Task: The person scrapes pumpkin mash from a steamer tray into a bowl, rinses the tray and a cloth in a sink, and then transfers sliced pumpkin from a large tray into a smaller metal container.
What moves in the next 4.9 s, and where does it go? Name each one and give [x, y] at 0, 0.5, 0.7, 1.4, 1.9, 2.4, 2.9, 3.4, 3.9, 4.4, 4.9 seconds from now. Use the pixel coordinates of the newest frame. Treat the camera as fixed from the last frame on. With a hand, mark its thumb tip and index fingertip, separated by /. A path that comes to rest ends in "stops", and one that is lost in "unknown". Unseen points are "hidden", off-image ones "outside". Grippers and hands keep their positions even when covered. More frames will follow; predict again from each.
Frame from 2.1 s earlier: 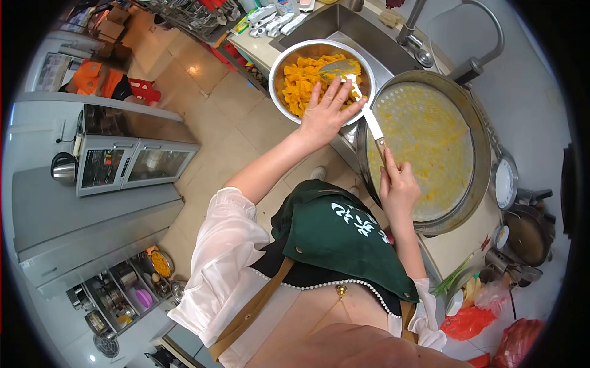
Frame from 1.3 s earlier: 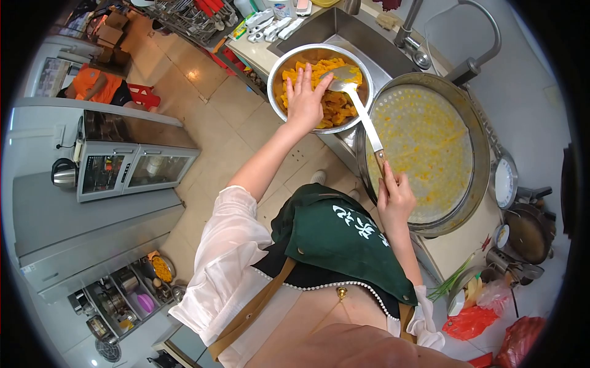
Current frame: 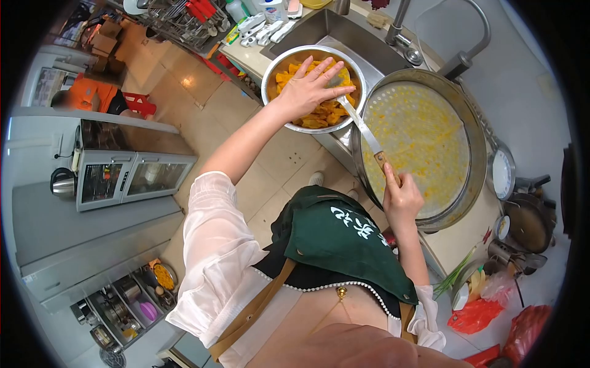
metal spatula with wooden handle: [365, 131] [365, 138] [376, 136] [373, 131] [389, 129] [384, 138] [391, 145] [443, 178] [441, 191] [456, 209] [467, 191]
left hand: [320, 88]/[353, 88] [308, 80]/[337, 67] [298, 81]/[320, 63] [318, 94]/[341, 77] [303, 88]/[311, 69] [307, 114]/[299, 86] [293, 107]/[285, 89] [312, 111]/[304, 90] [295, 111]/[284, 94] [314, 109]/[308, 92] [303, 113]/[295, 99]
right hand: [394, 183]/[386, 165] [396, 193]/[391, 175] [400, 190]/[397, 173] [394, 185]/[393, 168] [395, 187]/[404, 168] [392, 193]/[399, 175] [395, 196]/[404, 180] [431, 204]/[428, 198] [435, 211]/[429, 207] [463, 226]/[456, 220] [468, 212]/[462, 204]

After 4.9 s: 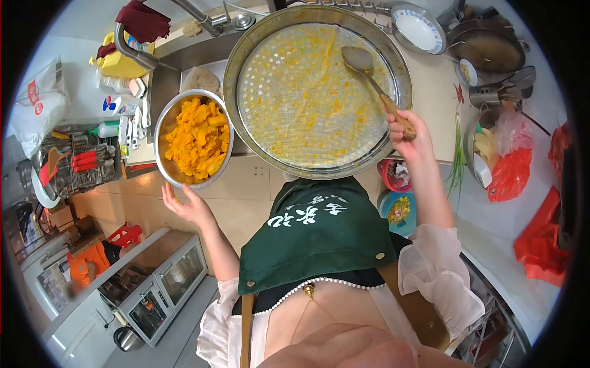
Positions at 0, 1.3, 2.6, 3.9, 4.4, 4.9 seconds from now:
metal spatula with wooden handle: [380, 92] [367, 60] [293, 94] [315, 60] [307, 61] [299, 68]
left hand: [184, 186]/[169, 184] [187, 199]/[171, 199] [186, 196]/[171, 193] [187, 158]/[175, 146] [203, 125]/[194, 113] [212, 126]/[205, 115]
right hand: [400, 111]/[387, 108] [391, 74]/[381, 75] [336, 133]/[319, 114] [325, 91]/[320, 87] [316, 88]/[311, 85] [321, 102]/[313, 88]

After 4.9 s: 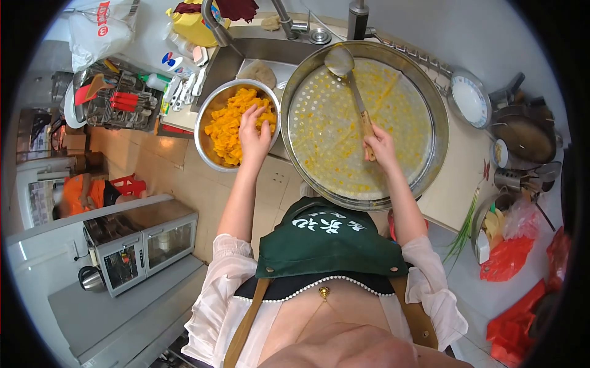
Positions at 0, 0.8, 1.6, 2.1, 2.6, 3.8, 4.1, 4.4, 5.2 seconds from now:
steel bowl of pumpkin mash: [238, 124] [238, 124] [238, 124] [238, 124] [238, 124] [238, 126] [226, 129] [239, 126] [238, 137]
metal spatula with wooden handle: [359, 101] [312, 139] [381, 165] [346, 190] [348, 180] [385, 167] [373, 159] [376, 155] [376, 155]
left hand: [266, 121]/[263, 109] [231, 126]/[218, 109] [232, 134]/[223, 125] [231, 141]/[223, 133] [270, 156]/[284, 141] [213, 136]/[208, 126] [184, 131]/[196, 117] [206, 132]/[199, 117] [202, 189]/[207, 192]
right hand: [366, 138]/[363, 123] [332, 190]/[327, 165] [383, 201]/[382, 185] [367, 225]/[361, 208] [375, 226]/[365, 205] [380, 201]/[383, 194] [340, 189]/[349, 178] [252, 155]/[258, 155] [257, 162]/[258, 154]

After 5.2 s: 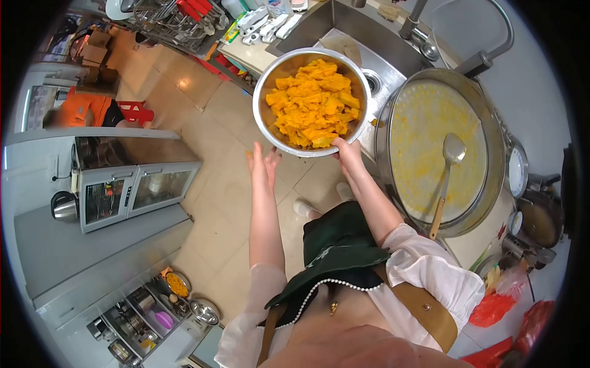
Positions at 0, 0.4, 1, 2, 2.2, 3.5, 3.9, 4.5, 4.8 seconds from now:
steel bowl of pumpkin mash: [312, 102] [275, 160] [278, 76] [286, 78] stops
small pumpkin scrap: hidden hidden [367, 112] [367, 112] [367, 112] [367, 112] [366, 105] [364, 93] [364, 88]
left hand: [256, 144]/[252, 149] [244, 193]/[226, 187] [245, 105]/[230, 97] [375, 129]/[380, 105] [376, 127]/[383, 108] [217, 81]/[203, 77] [216, 86]/[206, 86] [216, 108]/[209, 107] [214, 104]/[207, 105]
right hand: [334, 140]/[335, 130] [301, 191]/[303, 186] [308, 96]/[307, 95] [387, 158]/[393, 168] [390, 163]/[396, 174] [349, 101]/[351, 100] [366, 94]/[368, 94] [369, 114]/[371, 115] [364, 90]/[367, 91]

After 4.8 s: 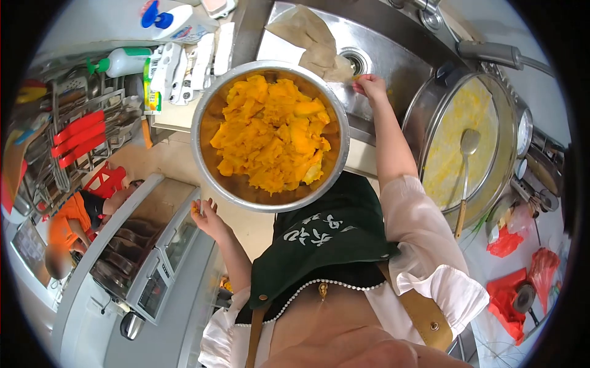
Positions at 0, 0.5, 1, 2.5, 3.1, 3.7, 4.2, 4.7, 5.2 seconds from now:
steel bowl of pumpkin mash: [270, 136] [270, 136] [269, 136] [308, 200] [311, 194] [313, 203] [350, 239] [371, 276] [369, 280]
purple plastic basin: [218, 312] [218, 312] [218, 312] [218, 312] [218, 312] [218, 312] [218, 312] [224, 336] [217, 331]
small pumpkin scrap: [355, 79] [308, 112] hidden hidden hidden hidden hidden hidden hidden
left hand: [204, 202]/[195, 201] [195, 193]/[187, 189] [195, 175]/[186, 173] [318, 256]/[317, 262] [341, 242]/[341, 249] [313, 258]/[310, 272] [322, 289]/[312, 306] [287, 360]/[272, 336] outside/[258, 357]
right hand: [355, 79]/[358, 79] [326, 125]/[317, 107] [302, 72]/[309, 82] [265, 163]/[277, 160] [262, 171]/[268, 162] [286, 154]/[289, 149] [358, 173]/[340, 172] [419, 224]/[412, 222] [408, 228]/[404, 229]

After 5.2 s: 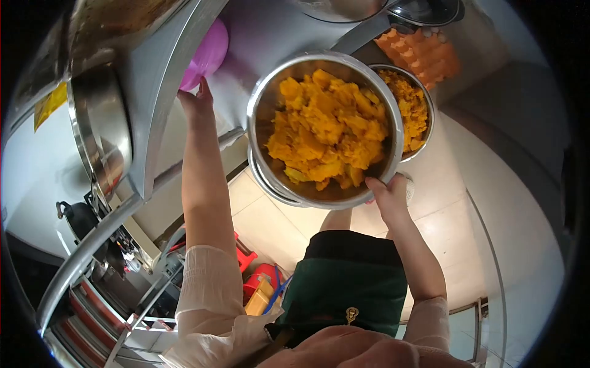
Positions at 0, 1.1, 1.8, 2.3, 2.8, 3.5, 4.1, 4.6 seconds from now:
steel bowl of pumpkin mash: [324, 130] [237, 42] [237, 42] hidden hidden hidden hidden hidden
left hand: [166, 90]/[179, 77] [260, 237]/[254, 232] [280, 258]/[274, 238] unknown
right hand: [368, 179]/[365, 177] [284, 79]/[302, 77] outside outside outside outside unknown

